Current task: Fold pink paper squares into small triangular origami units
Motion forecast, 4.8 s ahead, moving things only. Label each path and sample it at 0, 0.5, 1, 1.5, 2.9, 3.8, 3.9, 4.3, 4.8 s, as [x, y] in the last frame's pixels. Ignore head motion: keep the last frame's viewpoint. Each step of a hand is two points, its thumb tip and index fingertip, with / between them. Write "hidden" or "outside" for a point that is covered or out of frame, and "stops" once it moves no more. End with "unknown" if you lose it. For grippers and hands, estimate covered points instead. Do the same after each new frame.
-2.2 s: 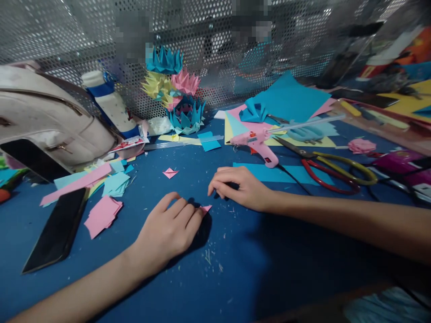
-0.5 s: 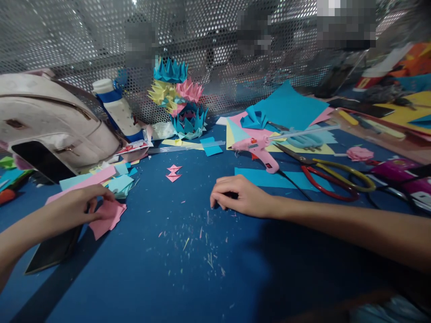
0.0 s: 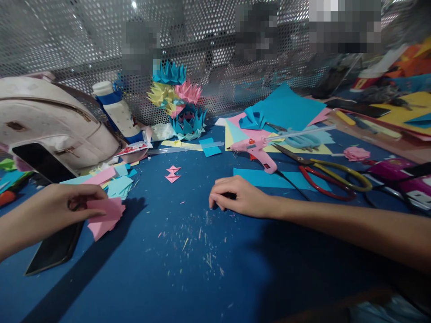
pink paper square: [106, 209] [112, 203] [154, 196] [200, 199] [191, 195] stops
left hand: [103, 205]/[106, 203] [111, 192]/[114, 195] [152, 186]/[159, 187] [201, 202]/[199, 198] [187, 197]/[190, 196] [182, 198]/[189, 204] [182, 200]/[192, 208] [182, 210]/[194, 215] [191, 232]/[204, 220]
right hand: [212, 197]/[213, 209] [212, 198]/[212, 210] [209, 197]/[208, 206] [208, 197]/[212, 202] [205, 197]/[206, 198] [204, 200]/[202, 205] [203, 204]/[203, 208] [200, 201]/[202, 206] [198, 195]/[195, 199]

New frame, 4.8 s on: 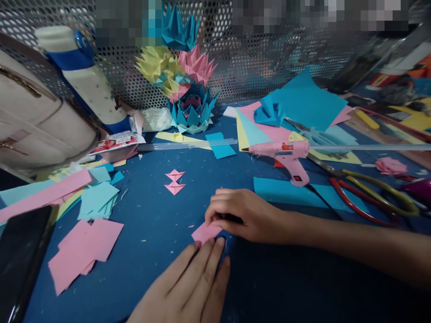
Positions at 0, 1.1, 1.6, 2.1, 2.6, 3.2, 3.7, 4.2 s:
left hand: [213, 293]/[225, 260] [229, 302]/[229, 253] [232, 303]/[229, 251] [231, 304]/[229, 251] [232, 305]/[229, 251] [230, 303]/[224, 248] [203, 290]/[209, 259] [209, 268]/[212, 239]
right hand: [214, 220]/[209, 225] [210, 218]/[204, 218] [210, 218]/[204, 218] [210, 219]/[204, 218] [209, 217]/[204, 218] [209, 220]/[203, 218] [209, 221]/[205, 221] [208, 221]/[206, 221]

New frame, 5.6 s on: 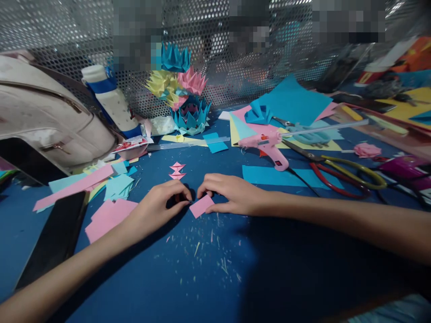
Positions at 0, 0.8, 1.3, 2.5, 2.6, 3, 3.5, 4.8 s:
left hand: [188, 200]/[192, 203] [200, 207]/[199, 204] [202, 202]/[193, 197] [192, 216]/[204, 213] [193, 215]/[204, 213] [190, 212]/[204, 209] [192, 201]/[198, 205] [220, 261]/[212, 231]
right hand: [206, 210]/[201, 200] [209, 216]/[210, 213] [204, 201]/[211, 199] [216, 213]/[208, 211] [216, 213]/[209, 210] [215, 211]/[205, 206] [215, 199]/[206, 204] [209, 207]/[217, 211]

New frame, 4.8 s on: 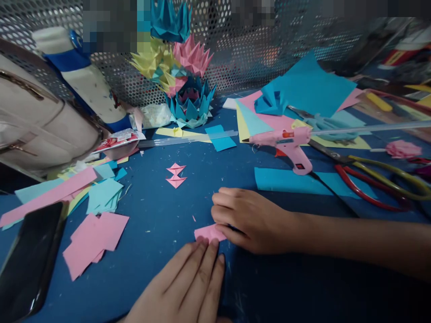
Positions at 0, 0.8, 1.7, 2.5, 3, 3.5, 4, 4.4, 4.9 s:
pink paper square: [210, 233] [210, 233] [211, 236] [219, 234] [214, 244] [213, 239] [210, 232] [211, 235] [209, 242]
left hand: [237, 313]/[222, 259] [226, 308]/[223, 258] [218, 298]/[215, 259] [209, 263]/[231, 239] [184, 242]/[201, 268] [202, 231]/[209, 216] [205, 229]/[201, 235] [199, 223]/[190, 241] [194, 232]/[207, 237]
right hand: [216, 224]/[226, 228] [216, 223]/[223, 228] [216, 225]/[223, 227] [218, 223]/[222, 227] [216, 237]/[219, 234] [224, 249]/[222, 241] [217, 228]/[210, 217] [216, 227]/[218, 223] [226, 237]/[211, 238]

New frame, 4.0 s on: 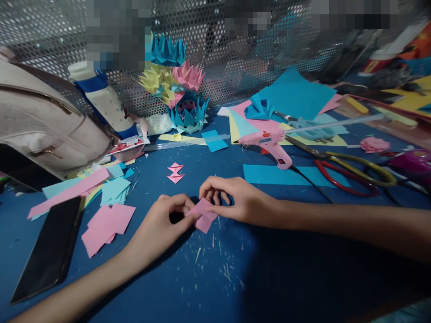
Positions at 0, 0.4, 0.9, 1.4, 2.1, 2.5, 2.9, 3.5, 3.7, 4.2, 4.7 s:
left hand: [199, 212]/[196, 218] [194, 207]/[187, 223] [190, 213]/[200, 218] [190, 221]/[200, 224] [192, 234]/[201, 232] [194, 256]/[203, 233] [184, 253]/[199, 223] [199, 264]/[207, 241] [197, 261]/[204, 238] [193, 255]/[203, 230] [195, 258]/[204, 232]
right hand: [208, 210]/[203, 201] [209, 211]/[210, 207] [216, 217]/[204, 220] [220, 218]/[207, 221] [221, 218]/[208, 222] [218, 222]/[210, 222] [218, 223]/[210, 223] [221, 228]/[210, 223] [222, 226]/[208, 222] [220, 221]/[209, 221] [221, 225]/[209, 223]

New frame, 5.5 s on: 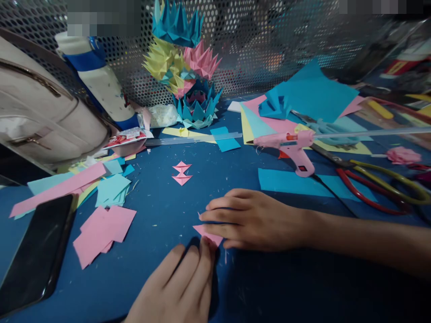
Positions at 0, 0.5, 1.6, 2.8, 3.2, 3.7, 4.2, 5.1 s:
pink paper square: [211, 234] [213, 233] [214, 224] [219, 215] [220, 219] [221, 221] [218, 221] [220, 230]
left hand: [207, 285]/[217, 252] [207, 281]/[216, 250] [212, 229]/[209, 222] [209, 226]/[210, 218] [208, 225]/[208, 222] [209, 225]/[207, 239] [206, 224]/[212, 226] [220, 227]/[213, 215]
right hand: [221, 245]/[201, 228] [234, 243]/[230, 231] [220, 231]/[221, 221] [224, 209]/[228, 213] [227, 215]/[228, 217] [225, 214]/[231, 220] [224, 218]/[217, 215] [228, 232]/[227, 216]

